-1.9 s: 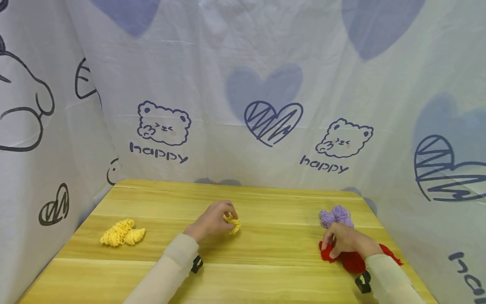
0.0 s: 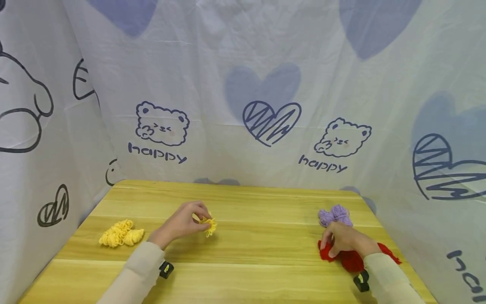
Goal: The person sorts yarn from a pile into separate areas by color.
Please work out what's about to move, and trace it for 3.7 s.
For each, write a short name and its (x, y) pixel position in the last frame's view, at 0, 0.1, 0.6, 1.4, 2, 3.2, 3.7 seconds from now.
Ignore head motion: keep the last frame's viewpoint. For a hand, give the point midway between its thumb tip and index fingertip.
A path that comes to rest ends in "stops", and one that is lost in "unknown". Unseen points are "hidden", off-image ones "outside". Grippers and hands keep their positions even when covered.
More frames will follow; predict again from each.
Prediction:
small yellow yarn bundle: (209, 225) (205, 226) (190, 226) (170, 229) (158, 231) (151, 239) (150, 238)
left hand: (212, 221) (209, 221) (195, 220) (177, 223) (165, 226) (157, 234) (157, 233)

